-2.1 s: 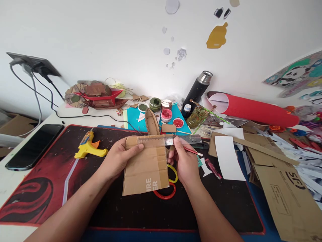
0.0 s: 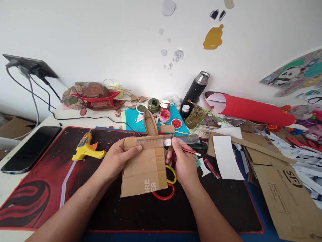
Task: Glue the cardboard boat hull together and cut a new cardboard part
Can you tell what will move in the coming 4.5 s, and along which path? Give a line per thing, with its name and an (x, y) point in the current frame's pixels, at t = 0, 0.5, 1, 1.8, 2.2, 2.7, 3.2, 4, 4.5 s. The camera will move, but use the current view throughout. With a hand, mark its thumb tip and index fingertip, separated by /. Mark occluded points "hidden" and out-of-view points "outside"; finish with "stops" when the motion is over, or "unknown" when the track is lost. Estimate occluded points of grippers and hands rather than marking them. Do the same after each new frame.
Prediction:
brown cardboard piece with white letters: (144, 167) (140, 160) (142, 164) (143, 165) (142, 165) (143, 165) (140, 159) (141, 158) (148, 169)
clear plastic ruler: (168, 141) (162, 136) (165, 138) (165, 138) (164, 138) (165, 139) (160, 132) (160, 133) (171, 146)
red pencil: (187, 150) (186, 149) (187, 149) (187, 149) (186, 150) (187, 150) (184, 149) (180, 156) (171, 167)
left hand: (144, 146)/(142, 144) (138, 141)/(136, 140) (141, 143)/(140, 142) (142, 144)/(141, 143) (141, 144)/(140, 142) (142, 144)/(140, 143) (137, 140)/(136, 139) (140, 142)/(137, 139) (152, 152)/(151, 150)
right hand: (173, 137)/(170, 151) (174, 137)/(167, 143) (175, 137)/(167, 144) (175, 137)/(169, 146) (175, 137)/(168, 145) (174, 137)/(166, 144) (174, 138)/(166, 145) (174, 145)/(162, 150) (160, 157)/(150, 159)

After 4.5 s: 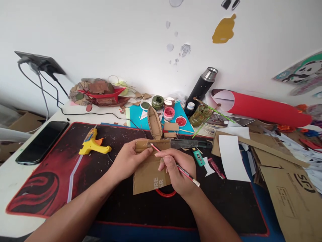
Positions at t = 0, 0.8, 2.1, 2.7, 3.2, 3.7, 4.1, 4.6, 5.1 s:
brown cardboard piece with white letters: (152, 166) (153, 168) (153, 169) (153, 169) (151, 159) (152, 156) stops
clear plastic ruler: (175, 144) (175, 146) (176, 147) (175, 147) (168, 136) (166, 134) stops
red pencil: (175, 165) (173, 165) (172, 165) (172, 166) (174, 169) (167, 172) (164, 173) stops
left hand: (156, 149)/(155, 147) (157, 152)/(157, 150) (158, 153)/(157, 151) (158, 152)/(157, 149) (150, 142)/(148, 141) (149, 142)/(150, 138) (149, 142)/(152, 137) (149, 142)/(155, 137) (150, 141)/(155, 137)
right hand: (165, 155)/(154, 156) (162, 154)/(151, 157) (161, 154)/(153, 158) (160, 154)/(152, 158) (163, 158)/(154, 160) (154, 163)/(148, 166) (151, 164)/(145, 167) (149, 163)/(144, 165) (151, 163)/(146, 164)

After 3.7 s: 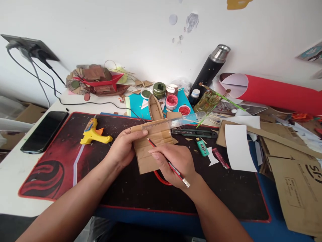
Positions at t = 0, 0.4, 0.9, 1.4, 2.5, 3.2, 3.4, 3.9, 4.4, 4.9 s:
brown cardboard piece with white letters: (153, 147) (154, 145) (154, 145) (156, 145) (157, 145) (158, 146) (157, 146) (155, 144) (149, 140) (154, 157)
clear plastic ruler: (169, 124) (169, 124) (169, 125) (170, 123) (172, 123) (172, 123) (171, 123) (171, 119) (164, 109) (181, 132)
red pencil: (169, 163) (166, 163) (164, 161) (166, 161) (166, 159) (167, 159) (167, 159) (174, 163) (194, 139) (191, 143)
left hand: (150, 132)/(152, 128) (150, 131)/(154, 127) (150, 132)/(157, 127) (151, 131)/(157, 127) (153, 131)/(159, 127) (153, 132)/(161, 127) (153, 132)/(162, 127) (149, 128)/(154, 124) (140, 123)/(143, 120) (152, 137)/(155, 134)
right hand: (155, 153)/(149, 156) (151, 154)/(145, 157) (150, 153)/(145, 156) (152, 154)/(147, 155) (153, 151)/(149, 154) (153, 150)/(150, 155) (153, 151)/(150, 155) (161, 152)/(152, 154) (192, 125)/(177, 129) (174, 130)/(169, 135)

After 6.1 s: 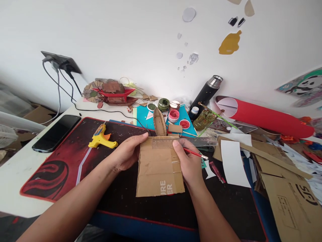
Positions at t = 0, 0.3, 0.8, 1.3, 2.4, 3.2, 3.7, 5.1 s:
brown cardboard piece with white letters: (159, 167) (159, 166) (156, 168) (149, 150) (152, 162) stops
clear plastic ruler: (183, 143) (183, 143) (179, 144) (162, 128) (171, 141) stops
red pencil: (192, 151) (191, 152) (186, 153) (194, 155) (168, 168) stops
left hand: (150, 134)/(156, 144) (152, 136)/(156, 145) (155, 144)/(157, 145) (146, 132)/(148, 132) (152, 141)/(155, 141) stops
right hand: (174, 140)/(171, 148) (173, 140)/(171, 147) (169, 142)/(167, 150) (190, 141)/(178, 148) (155, 160)/(146, 161) (156, 159)/(149, 162) stops

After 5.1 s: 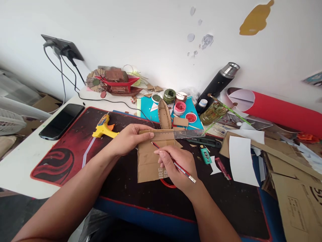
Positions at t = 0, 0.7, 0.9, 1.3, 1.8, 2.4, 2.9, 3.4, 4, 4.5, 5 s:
brown cardboard piece with white letters: (156, 155) (156, 155) (156, 156) (156, 155) (154, 149) (154, 159) (159, 154) (157, 153) (153, 144) (157, 143) (159, 146)
clear plastic ruler: (177, 135) (177, 135) (177, 135) (177, 133) (177, 119) (181, 134) (184, 133) (186, 132) (231, 138) (254, 154) (250, 169)
red pencil: (174, 162) (173, 162) (174, 162) (176, 162) (197, 145) (193, 150) (199, 146) (195, 147) (240, 157) (241, 160) (199, 159)
left hand: (157, 135)/(160, 134) (157, 135)/(160, 135) (157, 134)/(160, 134) (158, 134)/(159, 133) (148, 124)/(151, 125) (153, 133)/(157, 132) (156, 133)/(161, 131) (158, 132)/(156, 136) (153, 125)/(151, 126) (151, 123)/(152, 123) (154, 125)/(155, 127)
right hand: (160, 152)/(153, 155) (160, 152)/(154, 156) (160, 152)/(153, 155) (165, 150)/(156, 153) (194, 131)/(181, 135) (178, 134)/(173, 141) (182, 133)/(178, 141) (181, 132)/(176, 141) (237, 142)/(225, 146) (247, 144)/(231, 150) (190, 147)/(180, 150)

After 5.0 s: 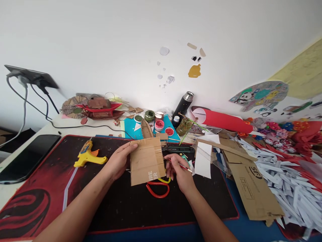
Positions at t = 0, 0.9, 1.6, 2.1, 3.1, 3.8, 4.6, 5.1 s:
brown cardboard piece with white letters: (147, 161) (151, 159) (155, 157) (144, 169) (151, 166) (153, 168) (154, 172) (155, 173)
red pencil: (179, 164) (179, 165) (181, 169) (177, 172) (182, 170) (187, 174) stops
left hand: (140, 143)/(141, 145) (144, 147)/(144, 147) (145, 154)/(146, 151) (130, 157)/(132, 164) (140, 160)/(143, 157) (135, 170)/(143, 171) (144, 164)/(143, 170) (143, 164)/(144, 167)
right hand: (171, 156)/(164, 160) (166, 157)/(164, 163) (166, 162)/(166, 169) (164, 171)/(161, 160) (169, 162)/(166, 166) (177, 161)/(167, 168) (170, 164)/(164, 162) (176, 163)/(166, 165)

